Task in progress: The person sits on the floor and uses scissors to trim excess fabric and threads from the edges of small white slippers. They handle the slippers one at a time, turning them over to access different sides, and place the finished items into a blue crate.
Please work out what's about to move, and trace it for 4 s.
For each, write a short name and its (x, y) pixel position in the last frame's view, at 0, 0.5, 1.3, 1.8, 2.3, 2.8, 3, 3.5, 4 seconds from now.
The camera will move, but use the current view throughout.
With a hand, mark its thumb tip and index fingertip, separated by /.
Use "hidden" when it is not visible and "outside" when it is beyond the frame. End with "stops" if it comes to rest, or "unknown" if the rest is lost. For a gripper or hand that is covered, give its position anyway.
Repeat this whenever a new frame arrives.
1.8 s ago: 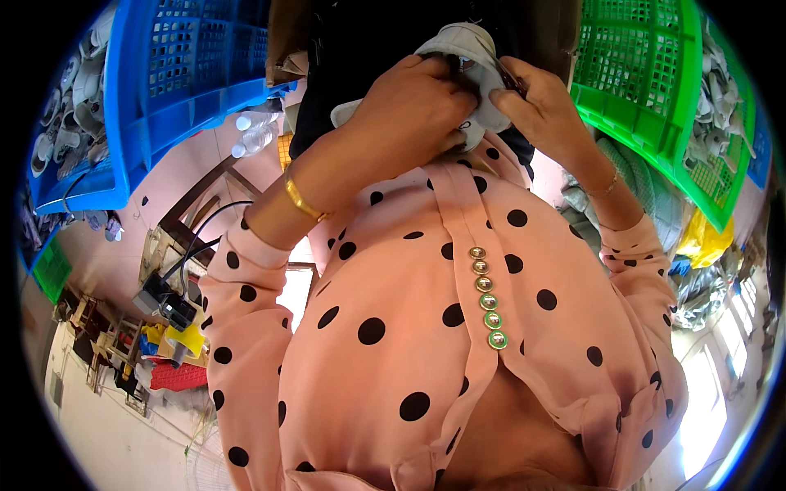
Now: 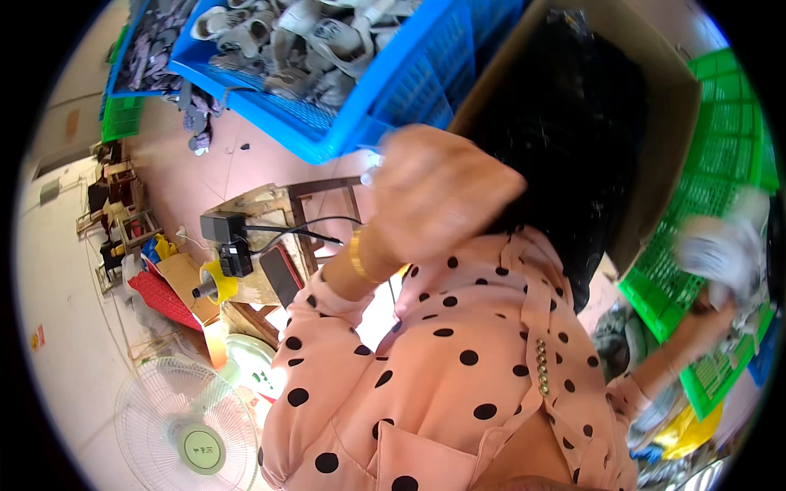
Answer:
small white slipper with cartoon print: (340, 43) (335, 36) (555, 260) (582, 243) (572, 245) (568, 250) (566, 250) (569, 251) (575, 262)
small metal thread scissors: hidden (639, 199) (577, 241) (614, 233) (613, 247) (603, 251) (597, 250) (598, 252) (606, 224)
left hand: (489, 182)/(498, 177) (361, 64)/(363, 55) (583, 197)/(556, 214) (645, 483)/(649, 484) (554, 248)/(576, 212) (558, 263)/(582, 222) (558, 264)/(580, 223) (559, 268)/(582, 224) (583, 254)/(589, 237)
right hand: (713, 292)/(715, 283) (654, 197)/(625, 191) (563, 265)/(568, 249) (597, 230)/(586, 247) (594, 246)/(584, 264) (594, 255)/(607, 258) (587, 257)/(611, 260) (586, 256)/(610, 266) (611, 235)/(605, 249)

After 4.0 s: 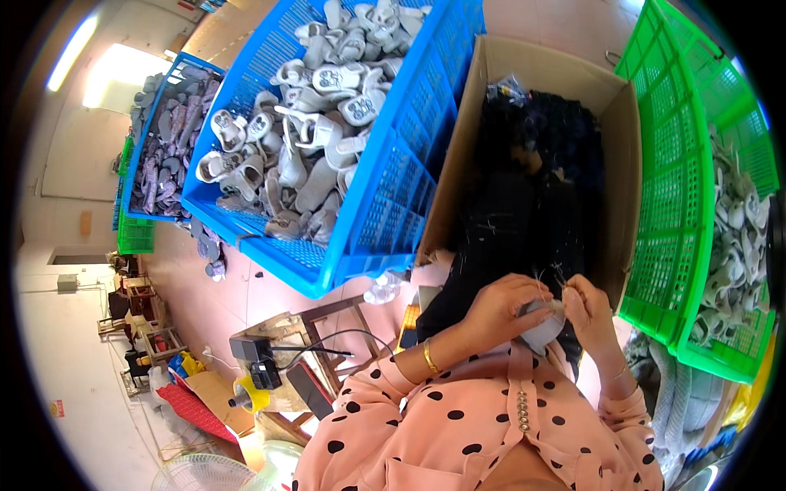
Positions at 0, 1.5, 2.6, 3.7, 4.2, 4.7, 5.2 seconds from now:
small metal thread scissors: (561, 281) (563, 285) (585, 303) (574, 299) stops
left hand: (546, 315)/(547, 299) (531, 322)/(534, 271) (536, 313)/(538, 304) (534, 286)/(539, 289) (537, 311)/(540, 301) (531, 313)/(531, 310) (518, 301)/(519, 301)
right hand: (566, 289)/(569, 302) (557, 294)/(568, 289) (564, 311)/(577, 296) (554, 312)/(570, 298) stops

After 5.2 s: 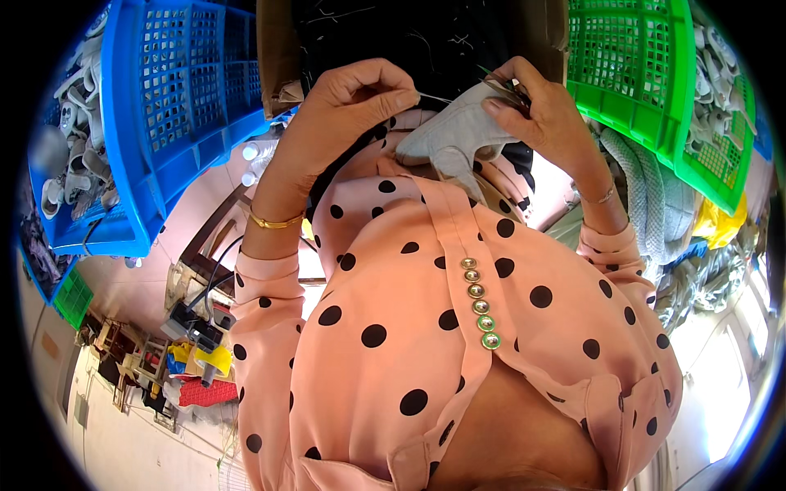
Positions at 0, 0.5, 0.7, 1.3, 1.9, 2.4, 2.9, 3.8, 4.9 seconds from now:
small white slipper with cartoon print: (459, 131) (467, 130) (462, 126) (478, 134) (466, 131) (458, 125) (455, 125) (453, 127) (436, 98)
small metal thread scissors: (508, 88) (508, 87) (515, 87) (502, 109) (479, 73) (497, 136) (487, 135) (479, 135) (532, 102)
left hand: (410, 101)/(413, 101) (451, 104)/(432, 107) (460, 88)/(441, 114) (473, 88)/(456, 116) (420, 159)/(452, 124) (434, 163)/(444, 152) (431, 164)/(438, 166) (432, 161)/(435, 174) (390, 38)/(385, 13)
right hand: (484, 107)/(502, 87) (483, 108)/(500, 82) (481, 104)/(499, 78) (498, 118)/(531, 109) (474, 81)/(506, 77) (490, 149)/(515, 152) (479, 147)/(514, 148) (483, 145)/(528, 139) (506, 125)/(499, 121)

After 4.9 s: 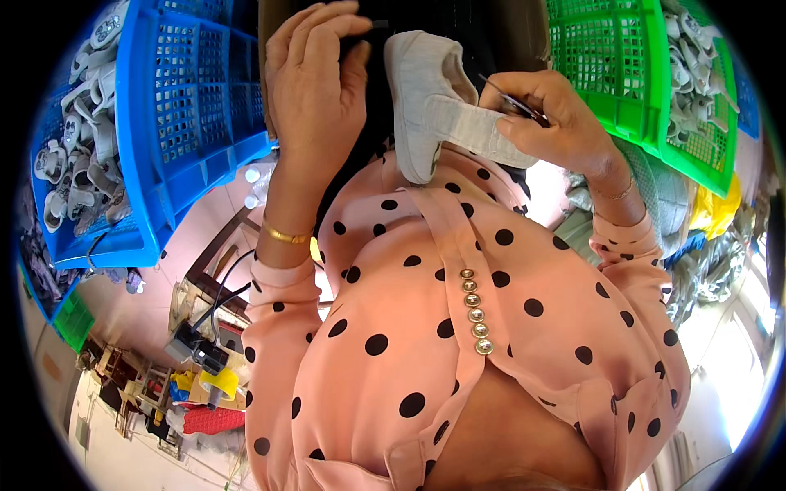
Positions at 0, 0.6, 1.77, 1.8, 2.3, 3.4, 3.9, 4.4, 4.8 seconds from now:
small white slipper with cartoon print: (432, 108) (442, 151) (427, 158) (427, 158) (435, 168) (429, 163) (429, 163) (430, 163) (440, 170)
small metal thread scissors: (518, 104) (477, 45) (466, 101) (466, 101) (478, 66) (456, 107) (466, 102) (464, 104) (454, 87)
left hand: (388, 55)/(384, 32) (422, 116)/(430, 102) (409, 130)/(414, 117) (410, 131)/(415, 117) (415, 133)/(421, 129) (411, 126)/(418, 117) (412, 122)/(420, 113) (413, 125)/(421, 117) (425, 133)/(434, 128)
right hand: (497, 128)/(491, 126) (445, 65)/(461, 54) (453, 116)/(498, 102) (452, 116)/(497, 101) (488, 64)/(478, 103) (453, 120)/(501, 115) (462, 115)/(503, 98) (464, 114)/(508, 103) (449, 101)/(480, 109)

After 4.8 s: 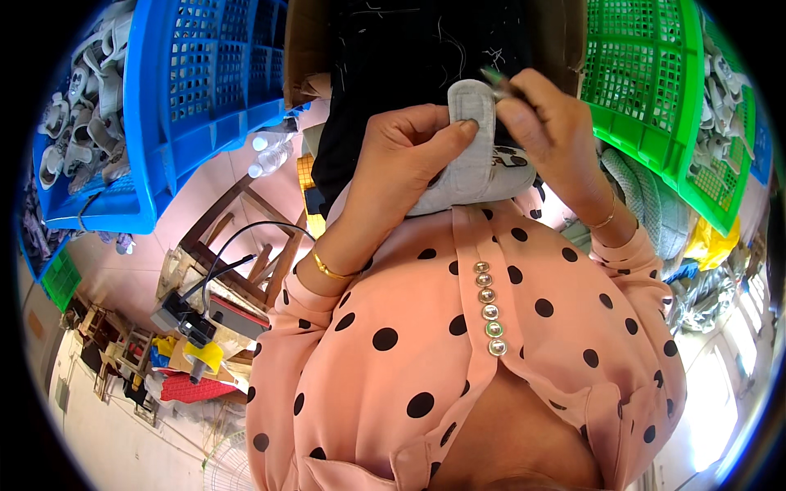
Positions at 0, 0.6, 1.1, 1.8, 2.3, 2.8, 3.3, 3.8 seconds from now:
small white slipper with cartoon print: (473, 167) (467, 164) (468, 169) (470, 167) (459, 151) (441, 145) (432, 145) (438, 143)
small metal thread scissors: (504, 86) (508, 105) (502, 106) (498, 46) (519, 54) (489, 112) (482, 112) (508, 96)
left hand: (465, 127)/(472, 123) (457, 121)/(466, 112) (457, 123)/(468, 115) (457, 125)/(464, 131) (444, 113)/(451, 112) (419, 108)/(429, 101) (414, 110)/(425, 104) (417, 112)/(426, 109)
right hand: (499, 100)/(523, 113) (504, 119)/(549, 109) (502, 117)/(537, 107) (521, 64)/(527, 49) (494, 70)/(512, 54) (464, 126)/(497, 110) (454, 127)/(487, 114) (481, 98)/(484, 90)

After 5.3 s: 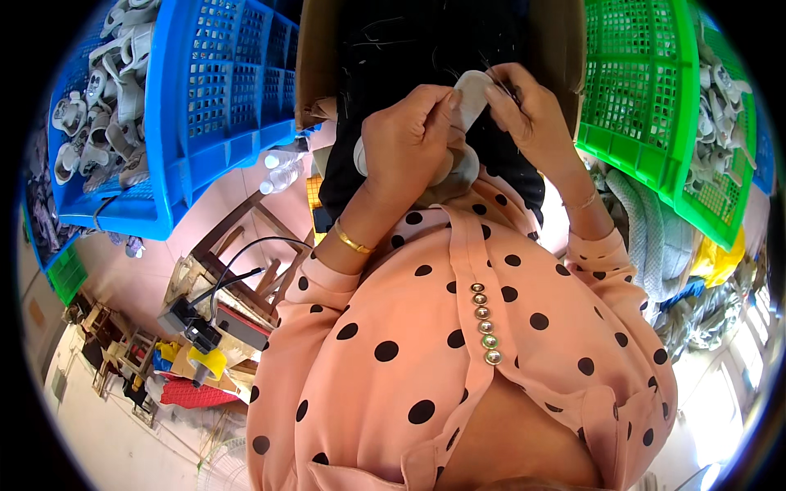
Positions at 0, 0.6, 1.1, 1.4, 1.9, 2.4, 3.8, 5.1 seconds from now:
small metal thread scissors: (504, 81) (472, 91) (491, 75) (498, 73) (501, 107) (491, 110) (527, 37) (481, 120)
left hand: (455, 98)/(452, 95) (437, 84)/(428, 86) (414, 78)/(411, 74) (458, 114)/(454, 99) (457, 129)/(454, 121) (456, 130)/(453, 122) (451, 135)/(453, 130) (457, 133)/(460, 127)
right hand: (488, 88)/(491, 86) (467, 105)/(507, 94) (470, 92)/(502, 85) (473, 87)/(477, 90) (483, 129)/(519, 104) (477, 129)/(526, 118) (515, 54)/(527, 73) (475, 130)/(512, 123)

